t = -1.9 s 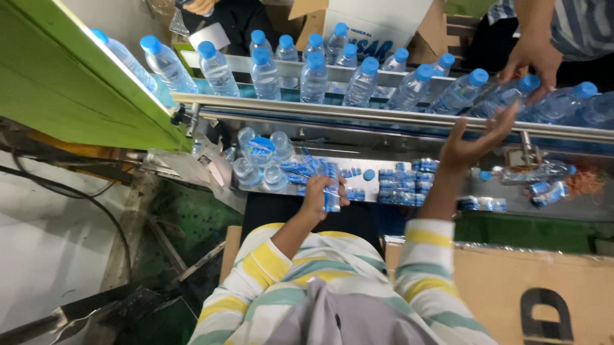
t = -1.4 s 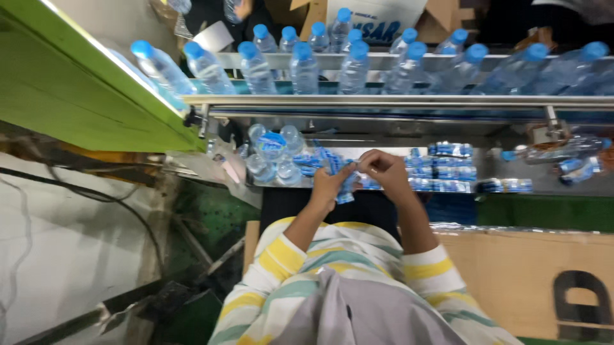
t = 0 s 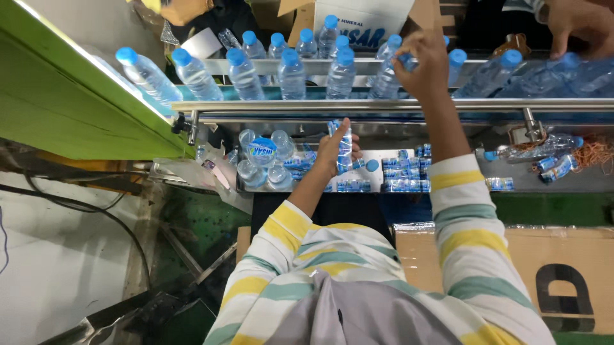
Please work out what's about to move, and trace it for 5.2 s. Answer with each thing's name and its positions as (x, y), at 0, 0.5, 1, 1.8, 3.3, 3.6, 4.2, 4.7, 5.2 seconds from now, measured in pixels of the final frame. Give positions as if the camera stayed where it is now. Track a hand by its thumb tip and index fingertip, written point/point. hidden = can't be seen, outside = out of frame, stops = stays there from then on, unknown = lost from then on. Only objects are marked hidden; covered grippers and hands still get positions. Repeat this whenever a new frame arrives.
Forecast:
bundle of blue label sleeves: (342, 147) (345, 131) (345, 137) (341, 140) (327, 171) (325, 172) (330, 149) (325, 158) (325, 151)
blue label sleeve: hidden hidden hidden hidden (354, 142) (353, 63) hidden hidden hidden
blue label sleeve: hidden hidden hidden hidden hidden hidden (349, 141) (394, 73) hidden
left hand: (348, 121)/(357, 140) (359, 126)/(358, 128) (358, 115)/(362, 129) (350, 132)/(354, 128) (342, 148)/(338, 168) (332, 160)/(342, 165) (343, 141)/(338, 151) (332, 140)/(339, 144) (341, 145)/(335, 150)
right hand: (396, 57)/(402, 56) (403, 89)/(442, 66) (394, 91)/(395, 97) (400, 83)/(447, 50) (364, 138)/(365, 145) (343, 64)/(348, 62) (357, 134)/(359, 135) (378, 69)/(377, 67) (389, 97)/(425, 70)

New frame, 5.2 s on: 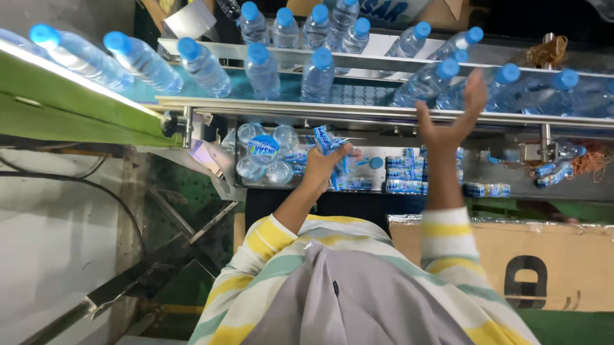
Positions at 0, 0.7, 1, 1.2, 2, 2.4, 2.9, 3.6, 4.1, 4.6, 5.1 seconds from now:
bundle of blue label sleeves: (331, 151) (328, 155) (328, 150) (328, 150) (339, 164) (355, 168) (361, 166) (341, 177) (338, 170) (349, 171) (353, 164)
blue label sleeve: hidden hidden hidden hidden hidden hidden hidden (452, 85) (479, 73) hidden hidden
left hand: (349, 147)/(341, 151) (341, 156)/(349, 155) (349, 145)/(339, 154) (344, 141)/(341, 152) (352, 151)/(355, 155) (360, 166)/(371, 164) (375, 158)/(370, 161) (350, 157)/(357, 172) (348, 161)/(355, 170) (365, 163)/(364, 164) (371, 163)/(363, 162)
right hand: (409, 104)/(457, 84) (369, 73)/(377, 53) (367, 133)/(397, 112) (361, 141)/(361, 142) (403, 78)/(437, 48) (421, 83)/(480, 49) (406, 163)/(431, 151) (444, 79)/(450, 83) (462, 71)/(496, 49) (472, 74)/(563, 64) (382, 167)/(386, 169)

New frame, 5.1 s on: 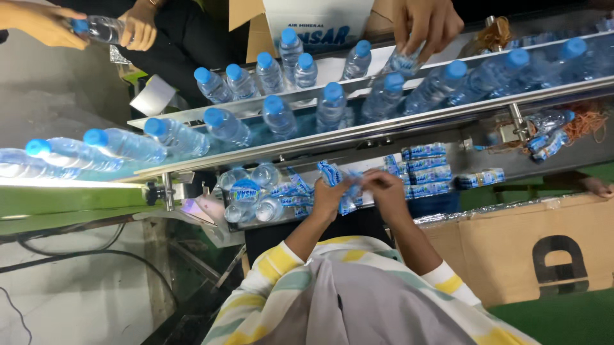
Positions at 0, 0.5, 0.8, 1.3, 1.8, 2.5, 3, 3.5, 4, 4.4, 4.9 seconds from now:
bundle of blue label sleeves: (336, 185) (335, 195) (335, 198) (323, 184) (319, 189) (332, 198) (331, 186) (340, 191) (341, 199) (335, 191) (336, 193)
blue label sleeve: (353, 181) (387, 86) (394, 80) hidden hidden hidden hidden hidden hidden hidden hidden
blue label sleeve: hidden hidden hidden hidden (334, 189) (420, 76) hidden hidden hidden hidden hidden
blue label sleeve: hidden hidden hidden hidden hidden hidden hidden (360, 183) (427, 81) hidden hidden
left hand: (352, 181)/(345, 181) (342, 177)/(352, 189) (345, 188)/(350, 189) (336, 177)/(330, 183) (336, 173)/(333, 189) (338, 178)/(349, 192) (341, 180)/(344, 169) (353, 177)/(350, 186) (346, 195)/(355, 189) (350, 177)/(347, 183) (344, 172)/(353, 184)
right hand: (360, 184)/(364, 185) (376, 97)/(386, 93) (379, 81)/(393, 60) (368, 156)/(385, 139) (335, 183)/(336, 174) (405, 73)/(416, 64) (425, 83)/(492, 61) (367, 173)/(368, 175) (411, 80)/(423, 66) (423, 102)/(490, 66) (405, 121)/(408, 125)

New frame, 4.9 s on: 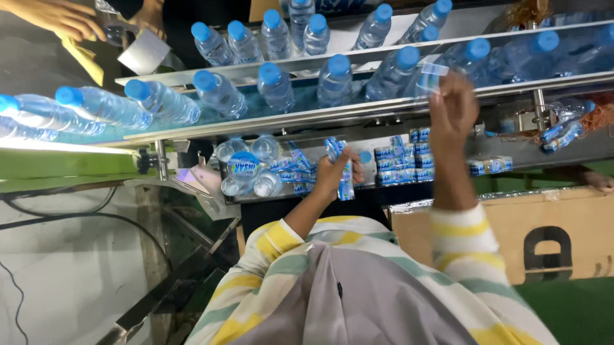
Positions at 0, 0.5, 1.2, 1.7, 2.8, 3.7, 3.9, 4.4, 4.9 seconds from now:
bundle of blue label sleeves: (341, 169) (337, 172) (344, 168) (358, 165) (354, 164) (343, 159) (338, 167) (339, 167) (335, 161)
blue label sleeve: (430, 79) (468, 53) hidden hidden hidden hidden hidden hidden hidden
left hand: (351, 148)/(359, 161) (349, 156)/(357, 165) (357, 157)/(362, 150) (372, 144)/(374, 157) (373, 154)/(363, 166) (353, 150)/(347, 160) (351, 151)/(344, 161) (351, 149)/(358, 161) (352, 146)/(345, 155)
right hand: (426, 96)/(429, 101) (452, 42)/(461, 44) (465, 54)/(561, 29) (429, 121)/(425, 129) (391, 153)/(390, 158) (444, 60)/(506, 40) (406, 130)/(429, 119) (409, 51)/(414, 52) (380, 130)/(394, 120)

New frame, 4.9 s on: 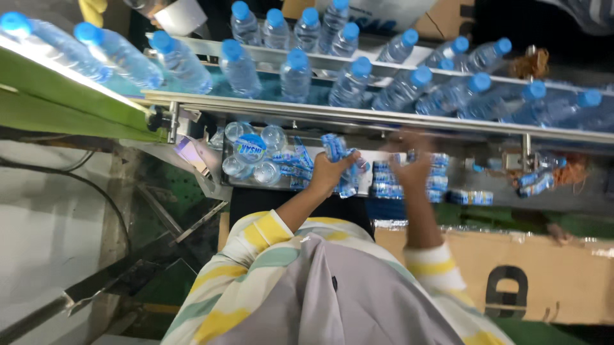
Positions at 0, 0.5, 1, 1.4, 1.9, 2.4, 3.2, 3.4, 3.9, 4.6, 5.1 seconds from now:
bundle of blue label sleeves: (342, 163) (334, 152) (347, 169) (344, 160) (348, 161) (372, 158) (376, 167) (377, 161) (363, 167) (365, 171) (378, 167)
blue label sleeve: hidden (350, 160) (458, 78) hidden hidden hidden hidden hidden hidden hidden hidden
blue label sleeve: hidden hidden hidden hidden hidden hidden hidden hidden (457, 104) (504, 83) hidden
left hand: (362, 152)/(352, 159) (347, 145)/(341, 161) (359, 153)/(365, 164) (357, 160)/(357, 153) (365, 153)/(348, 165) (390, 156)/(382, 167) (392, 160)/(382, 168) (393, 152)/(370, 163) (380, 150)/(382, 163) (374, 166)/(385, 168) (390, 162)/(398, 158)
right hand: (391, 142)/(406, 135) (354, 157)/(357, 147) (453, 84)/(459, 81) (437, 94)/(509, 68) (477, 89)/(572, 86) (406, 154)/(408, 162) (473, 88)/(554, 78) (473, 92)/(554, 85) (452, 105)/(459, 112) (511, 88)/(512, 84) (511, 106)/(570, 78)

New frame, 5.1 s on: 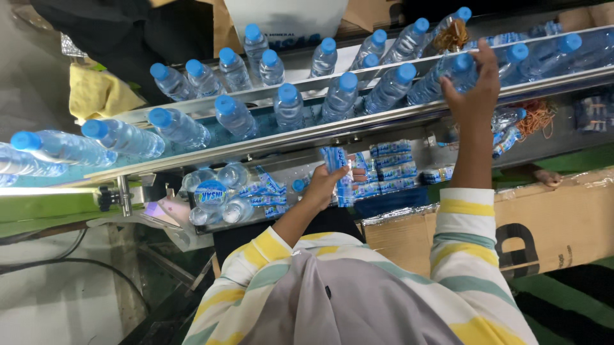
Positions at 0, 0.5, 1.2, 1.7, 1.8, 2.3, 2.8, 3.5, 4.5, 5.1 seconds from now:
bundle of blue label sleeves: (339, 174) (341, 174) (356, 158) (346, 177) (345, 171) (342, 163) (335, 167) (332, 160) (321, 156) (318, 166)
blue label sleeve: hidden hidden (383, 158) (425, 74) hidden hidden hidden hidden hidden hidden
blue label sleeve: hidden hidden hidden hidden hidden (368, 152) (393, 83) hidden hidden hidden
left hand: (347, 167)/(355, 159) (354, 162)/(355, 166) (370, 148)/(365, 164) (354, 175)/(362, 175) (356, 170)/(358, 169) (357, 154)/(355, 165) (343, 167)/(349, 160) (349, 152)/(343, 169) (339, 161)/(339, 156) (328, 155)/(336, 166)
right hand: (440, 80)/(480, 42) (459, 67)/(552, 26) (392, 146)/(391, 152) (410, 73)/(424, 55) (406, 80)/(440, 50) (380, 145)/(382, 147) (381, 85)/(398, 59) (352, 164)/(358, 156) (382, 123)/(419, 101) (358, 86)/(361, 82)

